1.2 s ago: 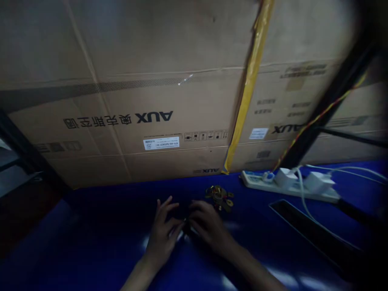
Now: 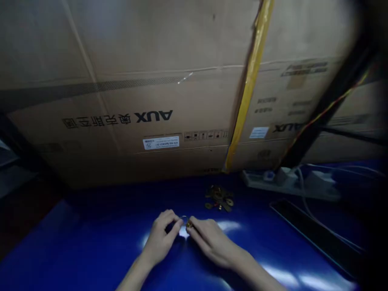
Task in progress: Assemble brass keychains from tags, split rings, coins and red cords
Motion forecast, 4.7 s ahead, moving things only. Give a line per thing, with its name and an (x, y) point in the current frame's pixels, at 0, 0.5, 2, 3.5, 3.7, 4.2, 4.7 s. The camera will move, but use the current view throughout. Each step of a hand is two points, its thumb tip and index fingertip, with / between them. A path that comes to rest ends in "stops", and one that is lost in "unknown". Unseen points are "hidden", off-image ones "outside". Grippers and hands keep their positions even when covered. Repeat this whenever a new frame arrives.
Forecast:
brass keychain with red cord: (186, 223) (183, 222) (185, 222) (188, 228) (187, 230) (199, 238) (197, 233)
right hand: (189, 228)/(191, 235) (185, 230)/(185, 235) (188, 228)/(189, 235) (188, 227)/(188, 233) (188, 222)/(188, 232) (193, 220)/(189, 224) (202, 214)/(197, 221)

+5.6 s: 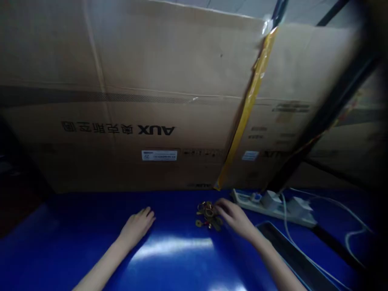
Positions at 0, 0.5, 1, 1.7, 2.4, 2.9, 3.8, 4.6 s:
brass keychain with red cord: (144, 219) (130, 207) stops
brass keychain with red cord: hidden (204, 208) (181, 214) (178, 225) (176, 232) (177, 233) (171, 235) (174, 228)
left hand: (156, 219)/(155, 219) (135, 206)/(137, 202) (182, 216)/(183, 222) (175, 221)/(175, 229) (178, 221)/(172, 237) (178, 223)/(174, 239) (174, 222)/(169, 238) (172, 217)/(174, 227)
right hand: (215, 205)/(214, 209) (205, 202)/(205, 205) (186, 209)/(185, 213) (184, 228)/(184, 227) (179, 236)/(178, 241) (181, 234)/(179, 239) (178, 234)/(171, 234) (178, 231)/(174, 235)

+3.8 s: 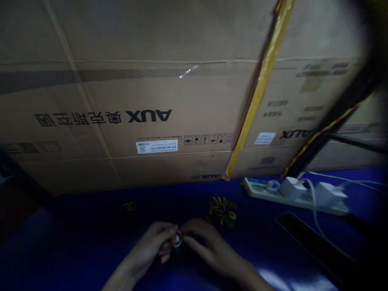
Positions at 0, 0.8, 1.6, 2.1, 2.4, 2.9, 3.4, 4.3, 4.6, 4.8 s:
brass keychain with red cord: (178, 240) (180, 231) (185, 234) (187, 237) (186, 235) (185, 236) (182, 236) (183, 241) stops
left hand: (180, 225)/(175, 244) (178, 218)/(181, 229) (183, 238)/(186, 243) (183, 239)/(188, 242) (186, 235)/(186, 238) (189, 235)/(186, 240) (189, 237)/(182, 239) (188, 245)/(183, 247) (188, 243)/(183, 243) (187, 236)/(184, 244)
right hand: (186, 238)/(178, 238) (185, 235)/(181, 239) (188, 223)/(187, 235) (188, 222)/(188, 236) (189, 223)/(187, 233) (188, 228)/(186, 234) (186, 231)/(184, 237) (186, 233)/(186, 242) (186, 230)/(186, 239) (186, 233)/(185, 240)

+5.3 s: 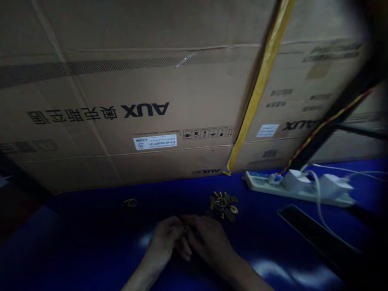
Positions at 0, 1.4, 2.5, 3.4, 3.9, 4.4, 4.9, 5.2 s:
brass keychain with red cord: (184, 230) (182, 230) (181, 235) (177, 240) (153, 247) (129, 255) (105, 262) (105, 262)
brass keychain with red cord: hidden hidden hidden hidden hidden hidden (220, 206) (200, 213)
bunch of brass tags, coins and rings: (222, 205) (222, 205) (222, 205) (222, 205) (222, 205) (215, 206) (221, 229) (199, 234)
left hand: (186, 222)/(186, 232) (182, 227)/(184, 223) (181, 215)/(177, 229) (182, 216)/(187, 235) (178, 235)/(180, 235) (109, 252)/(114, 241) (129, 252)/(131, 231) (196, 230)/(199, 228)
right hand: (187, 226)/(182, 224) (187, 227)/(186, 233) (188, 226)/(185, 231) (192, 223)/(187, 224) (227, 202)/(225, 207) (215, 212)/(215, 212) (225, 193)/(221, 198) (207, 199)/(202, 202)

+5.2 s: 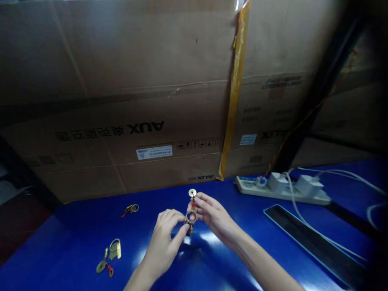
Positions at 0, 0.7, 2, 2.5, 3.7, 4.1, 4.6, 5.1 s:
brass keychain with red cord: (192, 210) (191, 213) (184, 224) (184, 226) (186, 237) (170, 225) (173, 216) (176, 209)
bunch of brass tags, coins and rings: (190, 226) (189, 232) (212, 217) stops
left hand: (189, 224)/(192, 224) (192, 228)/(189, 236) (187, 222)/(188, 231) (183, 218)/(185, 230) (182, 221)/(193, 230) (174, 207)/(174, 219) (181, 201)/(177, 208) (178, 209)/(180, 206)
right hand: (196, 197)/(193, 201) (190, 216)/(190, 207) (186, 226)/(186, 235) (188, 225)/(185, 230) (183, 228)/(176, 221) (217, 192)/(214, 193) (218, 202)/(217, 204) (216, 206)/(215, 207)

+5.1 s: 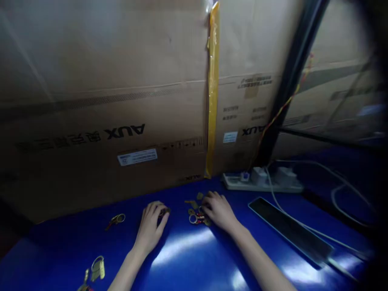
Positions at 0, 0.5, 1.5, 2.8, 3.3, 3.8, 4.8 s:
brass keychain with red cord: (201, 208) (200, 201) (173, 235) (179, 227) (173, 222) (174, 225) (177, 227)
left hand: (166, 214)/(168, 210) (172, 215)/(175, 215) (174, 224)/(173, 233) (180, 229)/(182, 232) (172, 219)/(172, 221) (173, 221)/(175, 222) (177, 223)/(176, 241)
right hand: (204, 205)/(203, 206) (203, 194)/(202, 199) (175, 229)/(174, 235) (181, 220)/(181, 225) (184, 218)/(182, 221) (175, 228)/(175, 233) (181, 219)/(177, 221)

